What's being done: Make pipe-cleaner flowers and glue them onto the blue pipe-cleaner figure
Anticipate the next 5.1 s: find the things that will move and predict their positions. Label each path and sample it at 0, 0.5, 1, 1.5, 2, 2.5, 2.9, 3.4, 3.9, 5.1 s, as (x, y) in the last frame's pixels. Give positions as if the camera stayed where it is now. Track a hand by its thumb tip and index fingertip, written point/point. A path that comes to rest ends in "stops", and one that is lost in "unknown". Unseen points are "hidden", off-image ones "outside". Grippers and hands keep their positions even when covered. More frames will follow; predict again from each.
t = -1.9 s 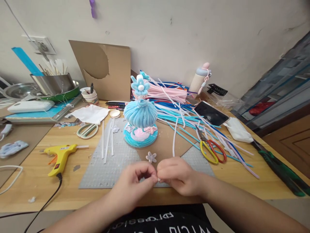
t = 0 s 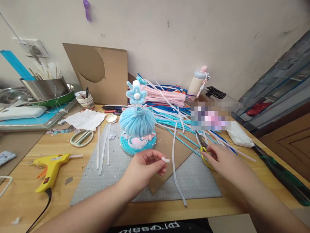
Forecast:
small white pipe-cleaner ball: (165, 160) (164, 159) (173, 158) (187, 165) (190, 163) (176, 169) (164, 175) (150, 181) hidden hidden
scissors with red and yellow handles: (203, 150) (211, 161) (224, 178) (202, 184) (203, 183) (206, 168) (206, 166) (202, 152) (199, 153) (198, 152)
left hand: (170, 161)/(166, 162) (165, 159)/(164, 157) (172, 161)/(172, 161) (192, 167)/(185, 167) (190, 167)/(185, 166) (193, 143)/(194, 147) (191, 140)/(190, 142) (152, 183)/(148, 183) (103, 190)/(106, 197) (107, 189)/(106, 194)

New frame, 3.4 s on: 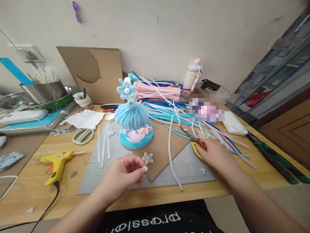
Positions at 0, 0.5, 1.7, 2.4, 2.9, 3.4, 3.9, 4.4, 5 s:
small white pipe-cleaner ball: (146, 169) hidden hidden hidden hidden hidden (139, 156) (143, 154) (144, 156)
left hand: (147, 170)/(144, 171) (105, 181)/(108, 187) (108, 180)/(108, 184) (105, 188)/(110, 183) (105, 191)/(110, 183) (106, 186)/(108, 184) (139, 155)/(138, 157) (144, 153)/(143, 154) (145, 154)/(145, 157)
right hand: (196, 145)/(199, 146) (193, 144)/(197, 144) (192, 144)/(197, 144) (193, 144)/(197, 144) (193, 145)/(197, 146) (190, 145)/(193, 142) (143, 156)/(139, 148) (144, 154)/(145, 154) (146, 156)/(146, 157)

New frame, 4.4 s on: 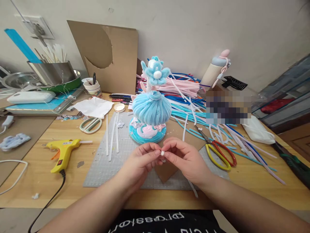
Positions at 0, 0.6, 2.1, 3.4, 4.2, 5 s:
small white pipe-cleaner ball: (162, 153) (163, 155) (164, 156) (173, 153) (173, 161) (171, 164)
yellow hot glue gun: (64, 150) (64, 150) (64, 150) (71, 186) (129, 189) (128, 189)
left hand: (164, 151)/(161, 152) (166, 154)/(163, 157) (165, 157)/(164, 155) (53, 211)/(80, 208) (135, 200)/(139, 199) (136, 198)/(141, 200)
right hand: (164, 152)/(163, 153) (165, 155)/(165, 156) (167, 157)/(168, 159) (171, 154)/(175, 156) (172, 160)/(177, 163) (171, 163)/(175, 166)

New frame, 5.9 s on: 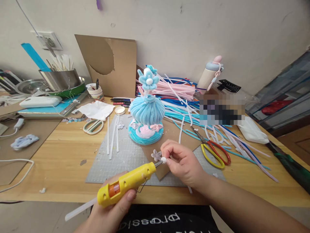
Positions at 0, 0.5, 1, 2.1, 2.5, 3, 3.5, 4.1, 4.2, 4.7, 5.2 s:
yellow hot glue gun: (126, 186) (127, 187) (124, 185) (126, 189) (124, 182) (127, 184) (125, 182) (128, 184) (126, 183) (124, 180) (124, 181)

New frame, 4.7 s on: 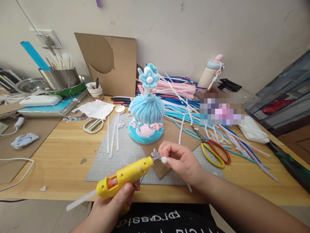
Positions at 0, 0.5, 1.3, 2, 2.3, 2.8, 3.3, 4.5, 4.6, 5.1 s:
small white pipe-cleaner ball: (164, 160) (164, 160) (176, 135) (167, 140) (166, 145) (165, 149) (161, 154) (158, 156) (157, 154) (158, 150)
yellow hot glue gun: (124, 178) (124, 180) (78, 153) stops
left hand: (132, 181)/(137, 186) (130, 184)/(137, 186) (83, 154)/(79, 159) (154, 155)/(159, 157) (150, 152)/(156, 153) (159, 156)/(156, 143) (163, 164)/(158, 152) (162, 165)/(158, 155) (161, 162)/(157, 152) (159, 156)/(158, 147)
right hand: (161, 159)/(167, 161) (161, 160)/(167, 162) (175, 136)/(175, 138) (167, 141)/(167, 144) (165, 145)/(165, 148) (162, 148)/(165, 150) (165, 155)/(166, 158) (162, 160)/(157, 159) (165, 157)/(160, 156) (160, 152)/(161, 157)

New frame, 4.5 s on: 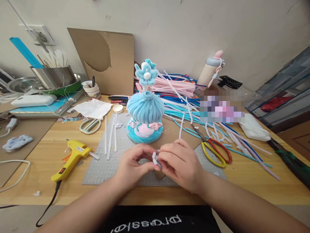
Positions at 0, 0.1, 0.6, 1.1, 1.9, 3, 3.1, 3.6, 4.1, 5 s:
small pale lilac pipe-cleaner flower: (156, 158) (156, 156) (157, 152) (154, 152) (153, 152) (134, 140) (133, 139) (127, 133) (130, 132) (135, 130)
left hand: (162, 167)/(157, 157) (161, 164)/(156, 153) (158, 158)/(157, 148) (160, 155)/(156, 156) (158, 154)/(154, 157) (142, 137)/(145, 143) (135, 135)/(137, 138) (131, 135)/(133, 131) (138, 135)/(144, 132) (136, 133)/(140, 129)
right hand: (162, 162)/(157, 161) (164, 158)/(159, 158) (159, 153)/(161, 158) (158, 156)/(162, 162) (158, 154)/(160, 161) (158, 143)/(155, 145) (154, 136)/(153, 138) (150, 131)/(148, 131) (151, 132)/(147, 129) (150, 134)/(145, 129)

